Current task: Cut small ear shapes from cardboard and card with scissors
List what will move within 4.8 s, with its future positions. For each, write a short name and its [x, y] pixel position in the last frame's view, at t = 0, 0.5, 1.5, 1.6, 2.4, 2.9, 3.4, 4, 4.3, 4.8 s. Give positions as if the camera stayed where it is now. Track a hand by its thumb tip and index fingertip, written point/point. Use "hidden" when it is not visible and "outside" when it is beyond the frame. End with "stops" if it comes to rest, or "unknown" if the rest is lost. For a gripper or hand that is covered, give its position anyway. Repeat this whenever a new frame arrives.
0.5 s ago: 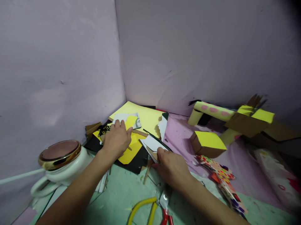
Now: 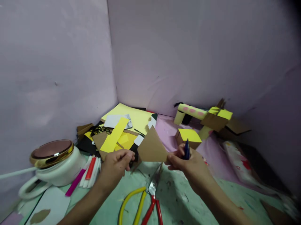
small brown cardboard ear shape: [187, 150] [213, 189] [223, 195] [221, 195] [213, 203] [208, 209] [182, 212] [184, 212] [186, 210] [186, 223]
white card piece with dark green edge: [139, 141] [139, 141] [139, 141] [145, 143] [159, 175] [178, 207] [169, 189] [174, 196] [177, 202] [170, 209]
large brown cardboard triangle: [152, 148] [167, 206] [122, 133] stops
left hand: [133, 152]/[134, 158] [161, 194]/[154, 201] [124, 141]/[120, 127] [134, 149]/[140, 135] [143, 175]/[159, 168] [159, 205]/[187, 202] [159, 190]/[152, 156] [182, 209]/[182, 211] [188, 221]/[185, 220] [172, 202]/[171, 209]
right hand: [168, 154]/[183, 157] [189, 186]/[201, 191] [198, 188]/[212, 200] [197, 188]/[213, 203] unknown

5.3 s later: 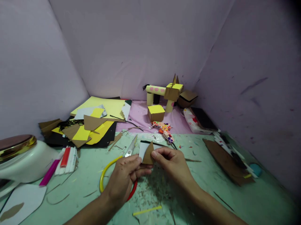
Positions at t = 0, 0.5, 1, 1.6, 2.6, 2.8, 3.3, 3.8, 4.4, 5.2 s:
small brown cardboard ear shape: [148, 155] [147, 157] [149, 153] [147, 157] [147, 157] [148, 158] [148, 159] [148, 159] [149, 162] [150, 162]
left hand: [147, 156]/[150, 160] [149, 162]/[152, 159] [145, 159]/[141, 162] [145, 160]/[143, 156] [148, 161]/[144, 162] [149, 163]/[145, 163] [149, 163]/[144, 163] [149, 164]/[144, 164] [151, 163]/[147, 163] [151, 165]/[147, 163]
right hand: [151, 153]/[150, 157] [149, 155]/[149, 160] [151, 152]/[152, 155] [149, 157]/[152, 159] [151, 152]/[155, 150] [149, 155]/[151, 156] [151, 152]/[150, 159] [151, 152]/[150, 159] [147, 163]/[149, 161] [147, 163]/[149, 161]

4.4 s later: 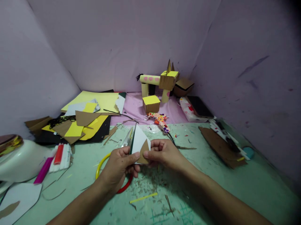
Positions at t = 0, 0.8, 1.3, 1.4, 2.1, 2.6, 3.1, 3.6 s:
small brown cardboard ear shape: [143, 153] [144, 153] [144, 153] [144, 153] [143, 153] [141, 152] [145, 153] [160, 133]
white card piece with dark green edge: [140, 140] [139, 140] [139, 139] [138, 139] [138, 139] [137, 140] [140, 140] [158, 122]
left hand: [145, 154]/[142, 154] [145, 156]/[142, 154] [146, 157]/[141, 155] [145, 157]/[141, 155] [143, 156]/[140, 155] [144, 155]/[140, 154] [144, 156]/[142, 156] [115, 175]/[125, 154]
right hand: [141, 154]/[143, 152] [141, 154]/[143, 153] [141, 154]/[143, 154] [142, 154]/[143, 153] [144, 143]/[143, 153] [146, 144]/[141, 152] [142, 155]/[142, 155] [158, 131]/[156, 129]

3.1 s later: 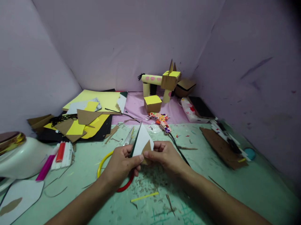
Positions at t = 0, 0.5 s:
small brown cardboard ear shape: [147, 152] [162, 133]
white card piece with dark green edge: [142, 139] [160, 122]
left hand: [146, 156]/[143, 155] [116, 173]/[126, 153]
right hand: [144, 154]/[144, 154] [160, 131]/[158, 129]

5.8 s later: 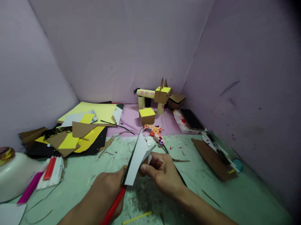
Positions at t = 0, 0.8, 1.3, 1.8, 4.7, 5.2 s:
scissors with red and yellow handles: [123, 186] [125, 181] [123, 182] [124, 181] hidden [128, 173]
small brown cardboard ear shape: [144, 165] [144, 161] [142, 163] [141, 164] [150, 162] [149, 163]
white card piece with dark green edge: [139, 155] [140, 150] [138, 154] [137, 154] [102, 143] [102, 143]
left hand: [119, 189]/[129, 177] [122, 184]/[130, 177] [120, 189]/[128, 176] [125, 183]/[131, 180] unknown
right hand: [139, 165]/[144, 169] [142, 162]/[145, 165] [138, 166]/[143, 169] [137, 168]/[142, 171] [146, 162]/[145, 165] [145, 164]/[143, 167]

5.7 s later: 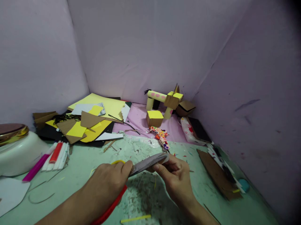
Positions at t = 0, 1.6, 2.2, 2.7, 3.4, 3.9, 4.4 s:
scissors with red and yellow handles: hidden hidden [131, 172] [114, 148] [133, 163] [121, 155] [119, 156]
small brown cardboard ear shape: [156, 166] [157, 164] [156, 159] [151, 167] [142, 188] [148, 172] [151, 168]
right hand: [153, 165]/[154, 170] [155, 164]/[155, 169] [153, 159]/[152, 159] [149, 168]/[150, 169] [143, 197]/[152, 197] [142, 176]/[144, 171] [144, 169]/[146, 170]

